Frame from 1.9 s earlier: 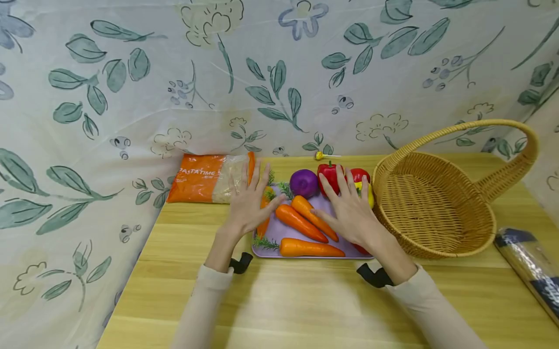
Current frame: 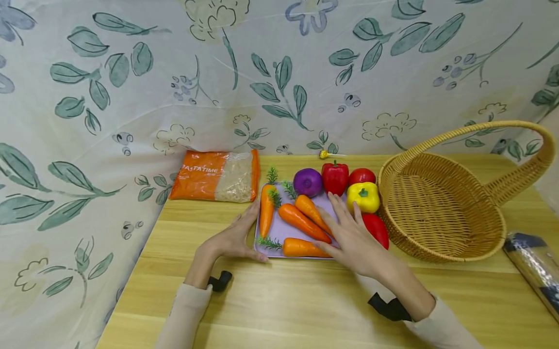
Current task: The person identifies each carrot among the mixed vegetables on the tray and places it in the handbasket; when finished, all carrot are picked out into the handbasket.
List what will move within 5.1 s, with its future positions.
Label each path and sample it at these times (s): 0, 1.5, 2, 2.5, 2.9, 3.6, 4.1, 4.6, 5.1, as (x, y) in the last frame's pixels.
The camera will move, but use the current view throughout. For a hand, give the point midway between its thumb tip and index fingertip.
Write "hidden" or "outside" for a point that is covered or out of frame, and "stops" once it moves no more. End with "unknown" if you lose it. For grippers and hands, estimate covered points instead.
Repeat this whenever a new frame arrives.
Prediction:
orange carrot with green top: (307, 249) (307, 249) (306, 248) (306, 249) (306, 249) (316, 244) (350, 238) (398, 227) (444, 218)
right hand: (319, 227) (309, 245) (306, 247) (305, 248) (306, 249) (319, 244) (354, 239) (406, 229) (452, 218)

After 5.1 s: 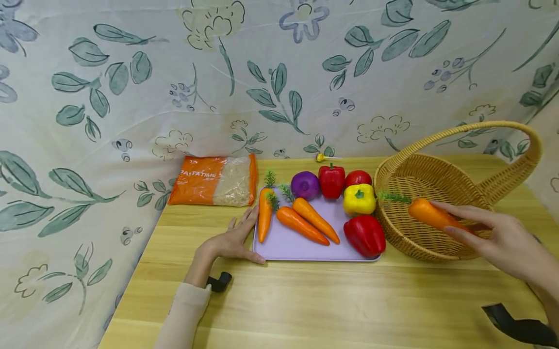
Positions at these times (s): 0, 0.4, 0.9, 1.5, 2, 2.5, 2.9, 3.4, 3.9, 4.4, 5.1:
orange carrot with green top: (438, 217) (451, 202) (438, 183) (419, 189) (408, 198) (394, 209) (392, 209) (389, 208) stops
right hand: (446, 217) (454, 193) (444, 165) (422, 170) (410, 181) (397, 189) (397, 190) (395, 188) (405, 179) (422, 165) (371, 188)

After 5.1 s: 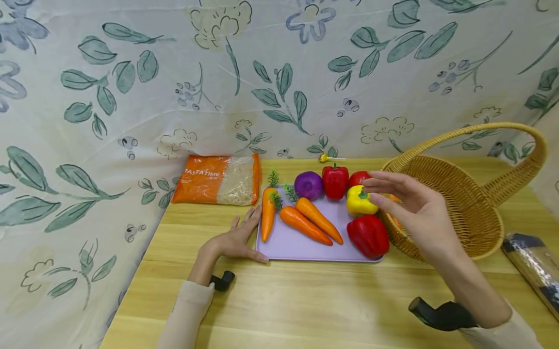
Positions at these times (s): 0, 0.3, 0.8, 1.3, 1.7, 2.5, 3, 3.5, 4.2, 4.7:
orange carrot with green top: (317, 218) (317, 218) (317, 218) (315, 217) (315, 217) (315, 219) (325, 217) (376, 231) (453, 233) (441, 198)
right hand: (376, 187) (332, 194) (313, 203) (310, 206) (309, 207) (310, 209) (321, 205) (372, 215) (443, 212) (442, 178)

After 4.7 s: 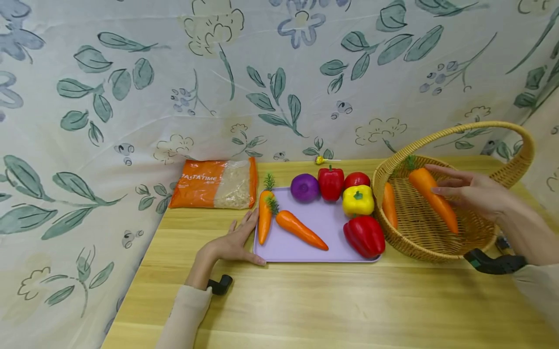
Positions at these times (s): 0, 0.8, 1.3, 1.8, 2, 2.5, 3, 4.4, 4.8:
orange carrot with green top: (434, 197) (413, 198) (406, 204) stops
right hand: (435, 177) (414, 183) (407, 187) (408, 188) (406, 188) (407, 189) (423, 177) (310, 215) (298, 216)

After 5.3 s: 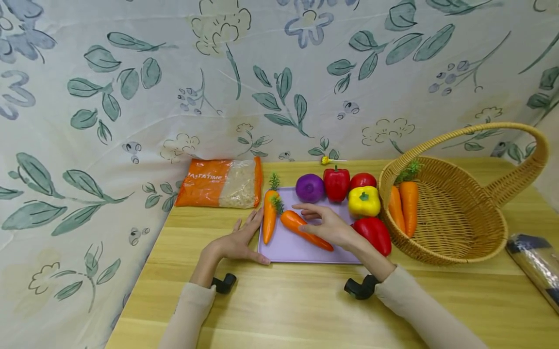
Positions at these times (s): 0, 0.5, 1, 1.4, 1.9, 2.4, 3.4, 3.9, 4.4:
reddish-orange carrot with green top: (305, 230) (305, 231) (304, 231) (305, 230) (309, 233) (329, 229) (401, 236) (434, 237) (452, 224)
right hand: (301, 218) (301, 220) (301, 222) (301, 225) (306, 224) (327, 217) (405, 219) (436, 218) (455, 202)

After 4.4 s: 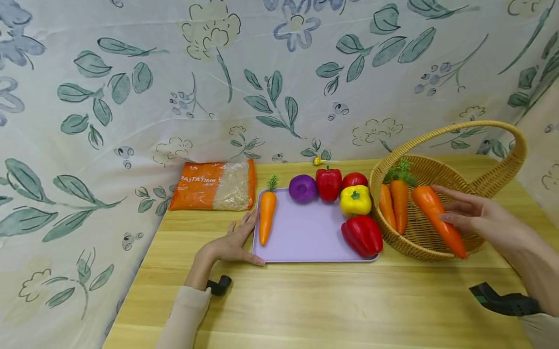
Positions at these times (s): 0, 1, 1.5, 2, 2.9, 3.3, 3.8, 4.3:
reddish-orange carrot with green top: (439, 219) (421, 205) (418, 207) (416, 208) stops
right hand: (441, 198) (429, 192) unknown

